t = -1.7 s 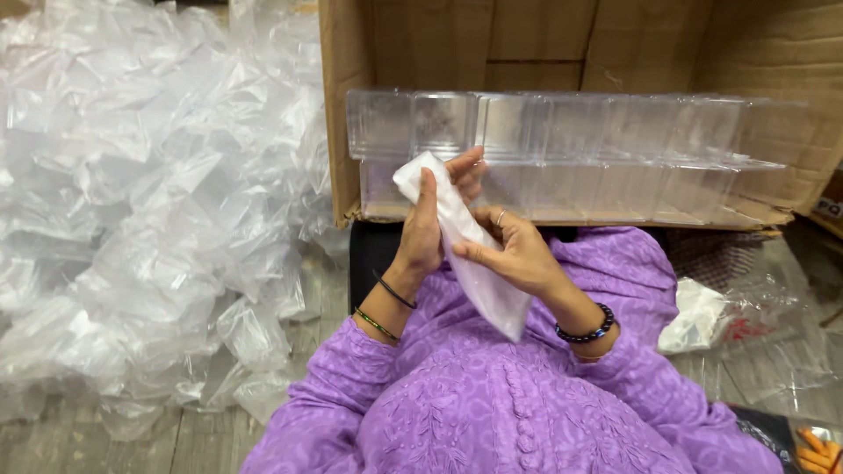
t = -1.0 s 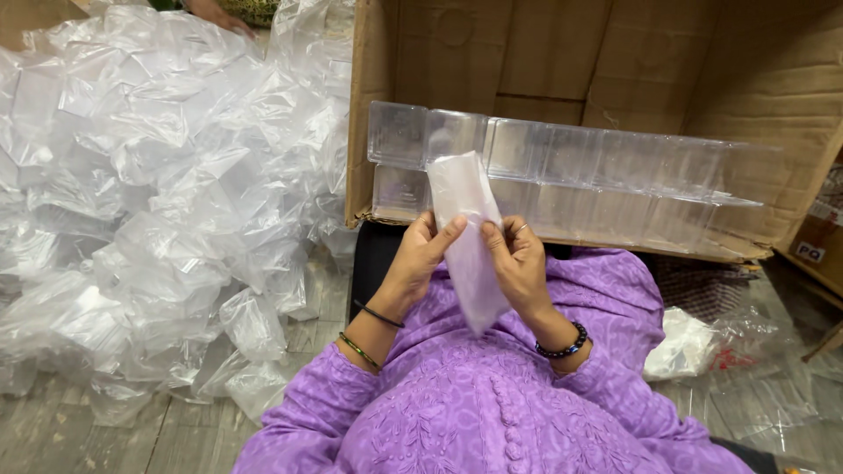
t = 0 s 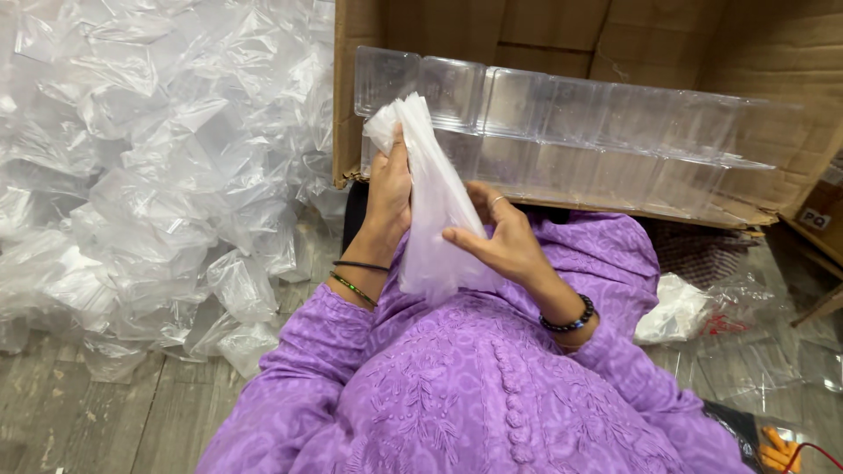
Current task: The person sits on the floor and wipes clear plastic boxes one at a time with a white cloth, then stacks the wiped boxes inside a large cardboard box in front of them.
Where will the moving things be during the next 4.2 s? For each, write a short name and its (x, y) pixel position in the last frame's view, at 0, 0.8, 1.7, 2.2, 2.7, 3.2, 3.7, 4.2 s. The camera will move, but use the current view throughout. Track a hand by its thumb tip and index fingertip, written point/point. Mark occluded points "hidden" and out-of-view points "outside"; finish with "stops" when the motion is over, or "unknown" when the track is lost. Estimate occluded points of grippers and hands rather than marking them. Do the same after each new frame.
bunch of thin white plastic bags: (432, 204) (436, 195) (420, 185) (404, 207) (401, 217) (404, 221) (366, 154) (376, 156)
left hand: (394, 130)/(417, 124) (418, 147)/(423, 137) (413, 154)/(404, 139) (418, 190)/(414, 178) (412, 186)/(403, 172) (404, 187)/(409, 184) (344, 89)/(350, 80) (354, 75)/(357, 83)
right hand: (456, 232)/(468, 197) (469, 208)/(461, 197) (448, 159)/(446, 157) (444, 169)/(443, 169) (444, 179)/(435, 187) (442, 163)/(437, 179) (429, 82)/(434, 77) (426, 77)/(424, 65)

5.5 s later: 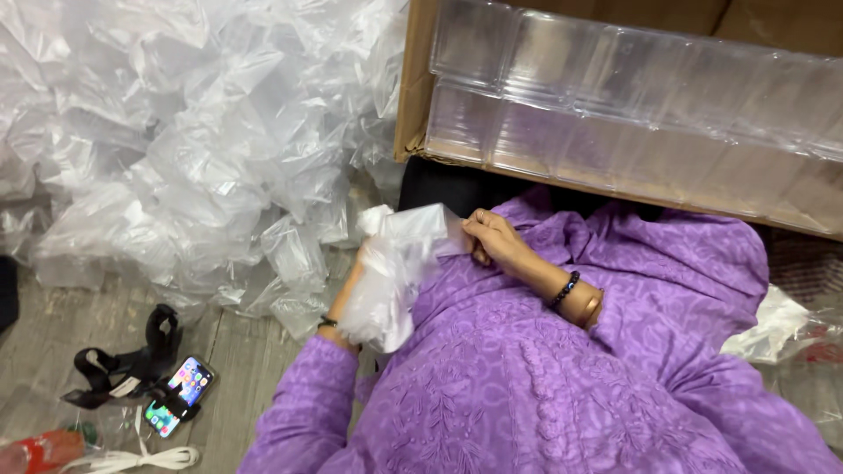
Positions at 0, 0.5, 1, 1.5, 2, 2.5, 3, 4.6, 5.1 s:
bunch of thin white plastic bags: (379, 287) (404, 288) (376, 241) (443, 250) (451, 249) (428, 270) (492, 117) (412, 308) (197, 102)
clear plastic box: (421, 237) (349, 133) hidden hidden hidden hidden hidden hidden hidden
clear plastic box: hidden hidden hidden (553, 57) (553, 57) (553, 57) (543, 54) (399, 152) hidden
left hand: (406, 246)/(407, 243) (418, 206)/(414, 207) (373, 171)/(377, 145) (469, 190)/(469, 178) (488, 183)/(480, 197) (446, 238)/(466, 225) (495, 17)/(496, 6) (433, 227)/(428, 198) (167, 20)/outside
right hand: (464, 225)/(468, 230) (371, 149)/(379, 119) (372, 95)/(375, 69) (501, 178)/(498, 160) (526, 183)/(519, 182) (541, 205)/(537, 210) (588, 32)/(592, 32) (447, 162)/(432, 149) (482, 242)/(484, 211)

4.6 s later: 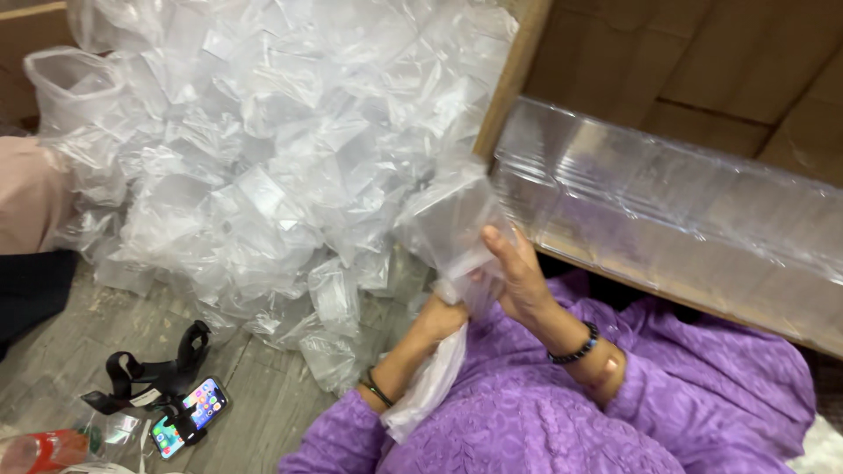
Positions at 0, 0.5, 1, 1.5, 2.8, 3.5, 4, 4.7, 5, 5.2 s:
bunch of thin white plastic bags: (432, 369) (280, 149) (371, 156) (482, 164) (584, 282) (593, 309) (603, 295) (588, 307) (576, 302) (591, 300)
single clear plastic bag: hidden hidden hidden hidden hidden hidden (623, 329) (610, 323) (596, 324) (617, 309)
left hand: (465, 291)/(464, 263) (275, 84)/(272, 65) unknown
right hand: (493, 237)/(479, 222) (514, 317)/(519, 286) (594, 340)/(630, 307) (659, 404)/(716, 364) (615, 299)/(615, 293) (631, 288)/(651, 271) (688, 254)/(677, 249) (683, 285)/(700, 282) (711, 297)/(731, 285) (714, 281)/(717, 255)

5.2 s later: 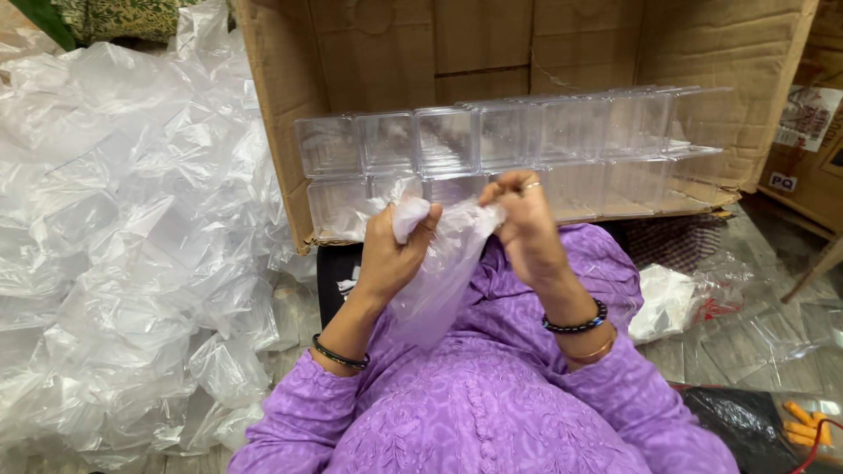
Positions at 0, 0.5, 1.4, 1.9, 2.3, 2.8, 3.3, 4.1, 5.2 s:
bunch of thin white plastic bags: (428, 263) (423, 265) (421, 275) (418, 275) (411, 298) (394, 209) (344, 200) (416, 334) (452, 331)
clear plastic box: hidden hidden hidden hidden hidden hidden hidden (458, 278) (526, 270)
single clear plastic bag: (450, 261) (446, 267) (450, 270) (447, 268) (446, 270) (440, 168) (391, 164) (434, 341) (446, 352)
left hand: (437, 213)/(429, 224) (438, 223)/(435, 212) (445, 225)/(439, 213) (442, 231)/(436, 242) (429, 243)/(435, 235) (408, 145)/(409, 141) (345, 125)/(351, 116) (435, 327)/(457, 267) (519, 318)/(525, 253)
right hand: (502, 205)/(501, 184) (476, 213)/(486, 201) (488, 221)/(481, 206) (479, 224)/(471, 218) (493, 216)/(485, 229) (484, 135)/(486, 124) (471, 134)/(484, 88) (507, 306)/(517, 278) (535, 316)/(561, 251)

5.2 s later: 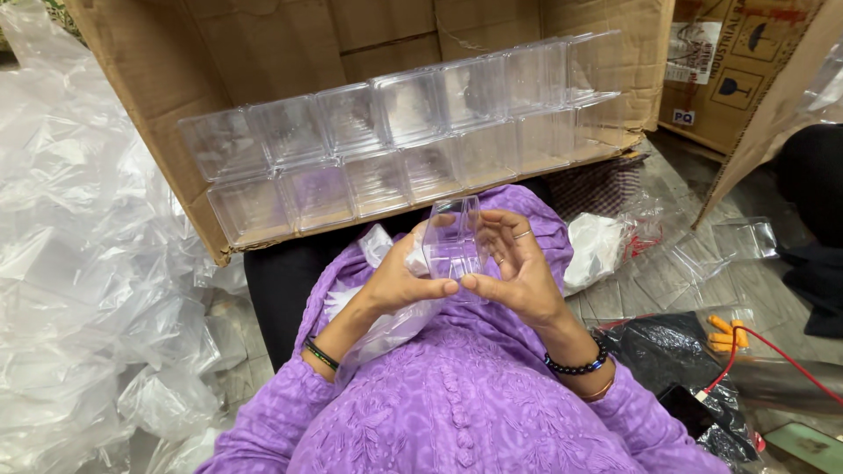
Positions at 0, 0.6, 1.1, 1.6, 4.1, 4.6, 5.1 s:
bunch of thin white plastic bags: (393, 313) (398, 307) (425, 306) (439, 305) hidden (344, 307) (365, 319)
clear plastic box: (454, 240) (460, 241) (496, 252) (511, 258) hidden hidden hidden
clear plastic box: hidden hidden hidden hidden (371, 114) (403, 92) (442, 241)
single clear plastic bag: (389, 336) (389, 330) (416, 326) (417, 310) hidden (265, 289) (329, 346)
left hand: (454, 288)/(454, 222) (463, 269)/(455, 208) (496, 286)/(491, 212) (511, 242)/(518, 235) unknown
right hand: (468, 283)/(484, 214) (477, 291)/(492, 223) (509, 302)/(531, 230) (523, 308)/(542, 236) (373, 159)/(343, 110) (403, 153)/(420, 69) (459, 284)/(469, 207)

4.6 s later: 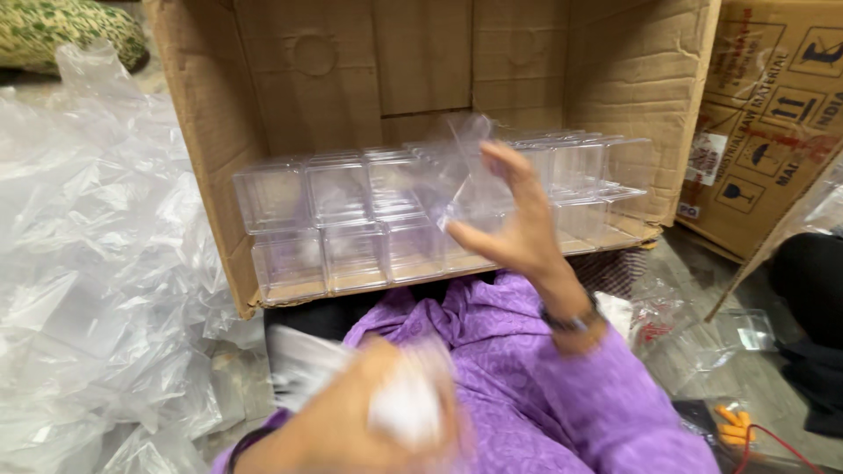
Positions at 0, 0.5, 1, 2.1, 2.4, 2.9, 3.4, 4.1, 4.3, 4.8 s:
bunch of thin white plastic bags: (395, 392) (398, 396) (404, 393) (430, 375) (432, 394) (431, 385) (417, 388) (444, 375) (434, 354) (450, 356)
clear plastic box: (461, 178) (492, 331) (517, 333) (538, 346) (551, 337) (561, 337) (546, 334) (551, 346) (573, 330) (579, 337)
single clear plastic bag: (316, 366) (360, 424) (363, 412) (381, 355) (398, 409) (390, 393) (376, 405) (392, 348) (382, 347) (399, 368)
left hand: (447, 410)/(433, 327) (484, 346)/(476, 279) (490, 355)/(482, 280) (506, 314)/(517, 311) (530, 369)/(515, 289) (531, 372)/(520, 290) (523, 368)/(515, 296) (519, 309)/(533, 317) (510, 288)/(516, 298) (533, 305)/(531, 272)
right hand: (453, 232)/(480, 160) (497, 367)/(512, 290) (517, 371)/(545, 294) (527, 389)/(540, 317) (542, 374)/(561, 305) (536, 378)/(571, 324) (530, 373)/(560, 318) (531, 383)/(552, 316) (534, 361)/(560, 308) (518, 345)/(507, 317)

